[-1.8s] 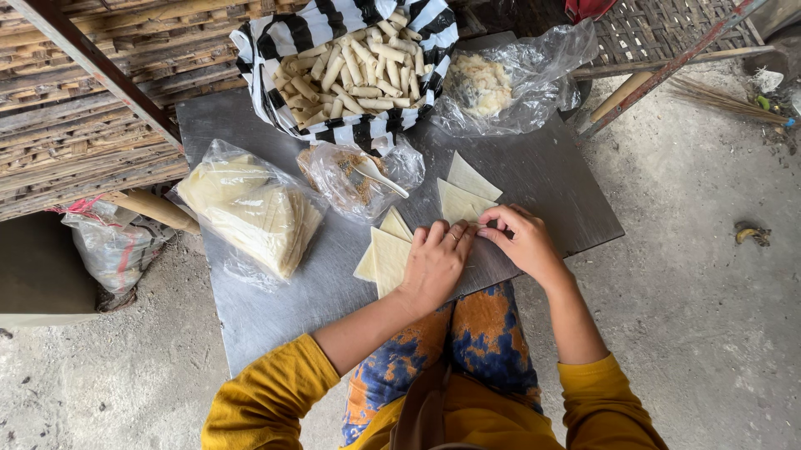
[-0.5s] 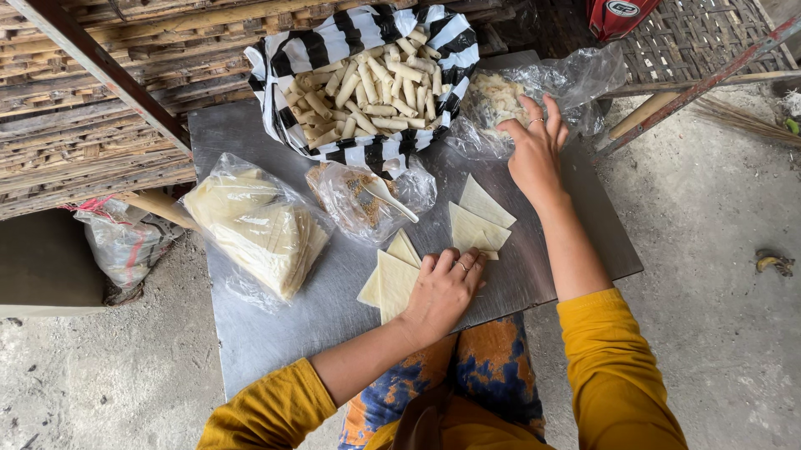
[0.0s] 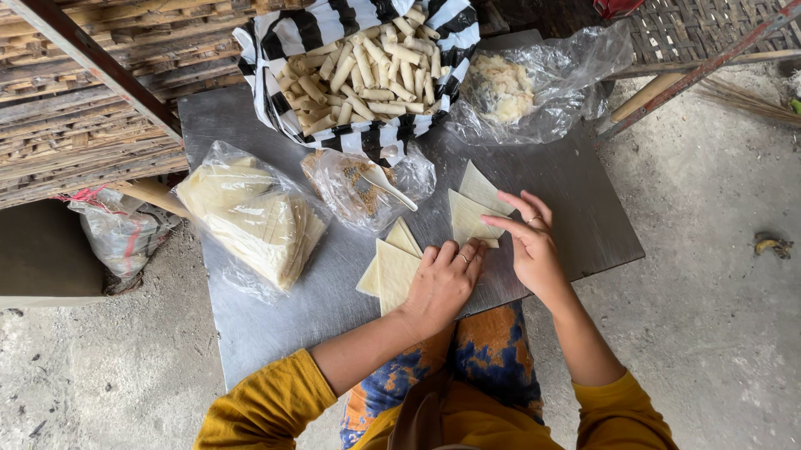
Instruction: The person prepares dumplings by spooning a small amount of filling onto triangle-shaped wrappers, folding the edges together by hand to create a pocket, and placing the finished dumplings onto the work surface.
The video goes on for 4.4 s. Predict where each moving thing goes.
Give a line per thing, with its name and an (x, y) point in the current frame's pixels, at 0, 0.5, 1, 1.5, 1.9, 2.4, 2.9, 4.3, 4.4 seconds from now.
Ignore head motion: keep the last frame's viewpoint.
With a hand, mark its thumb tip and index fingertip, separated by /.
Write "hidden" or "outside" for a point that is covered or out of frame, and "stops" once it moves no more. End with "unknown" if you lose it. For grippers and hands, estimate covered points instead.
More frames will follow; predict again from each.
small rolled dumpling: (484, 244) (484, 243) (481, 243) (485, 244) (482, 245) (476, 242) (479, 215) hidden hidden
left hand: (473, 273)/(482, 241) (475, 274)/(481, 241) (477, 274)/(479, 246) (475, 274)/(479, 244) (475, 274)/(480, 244) (466, 266)/(467, 238) (470, 268)/(474, 241) (447, 255)/(444, 240) (445, 256)/(444, 242)
right hand: (516, 233)/(482, 219) (523, 237)/(492, 226) (522, 234)/(477, 230) (531, 228)/(481, 230) (540, 232)/(493, 240) (510, 264)/(490, 243) (510, 229)/(483, 196) (415, 172)/(416, 165) (404, 186)/(407, 176)

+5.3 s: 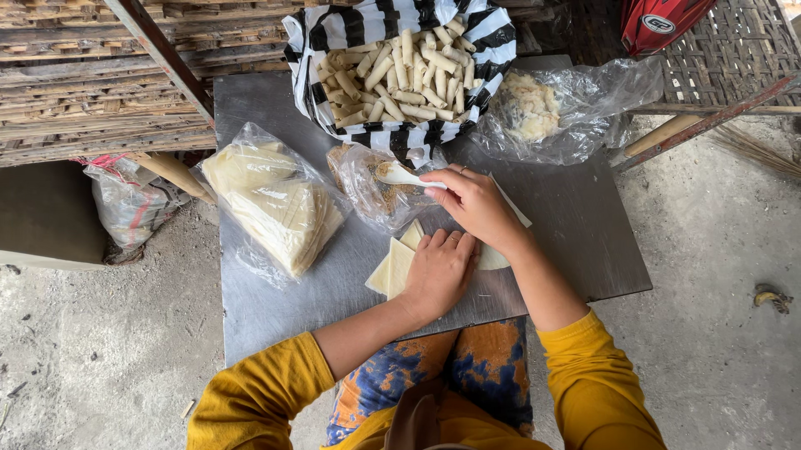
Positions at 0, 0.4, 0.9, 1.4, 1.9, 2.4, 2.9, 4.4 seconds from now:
white plastic spoon: (411, 179) (387, 182) (420, 174) (515, 230) (511, 242) (520, 238) (519, 213) (395, 177)
triangular dough wrapper: (492, 256) (492, 256) (492, 256) (492, 256) (519, 262) (516, 273) (510, 285) (494, 270)
left hand: (472, 258)/(468, 245) (474, 258)/(470, 247) (474, 259)/(463, 248) (469, 254)/(462, 243) (469, 255)/(462, 244) (469, 265)/(461, 245) (465, 273)/(463, 249) (467, 273)/(461, 251)
right hand: (430, 193)/(425, 178) (412, 192)/(399, 181) (457, 167)/(447, 162) (556, 235)/(547, 228) (553, 250)/(548, 246) (559, 245)/(553, 237) (560, 233)/(552, 225) (562, 135)/(538, 114)

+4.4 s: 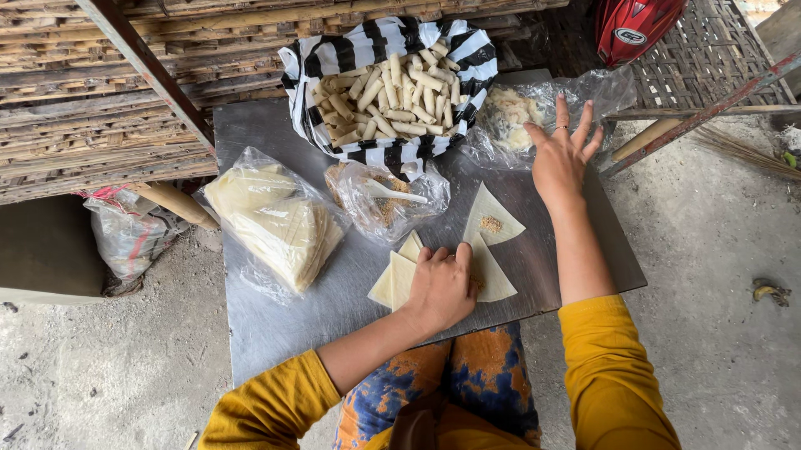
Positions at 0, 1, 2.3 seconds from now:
right hand: (550, 148)/(525, 130) (511, 264)/(481, 233) (506, 281)/(478, 265)

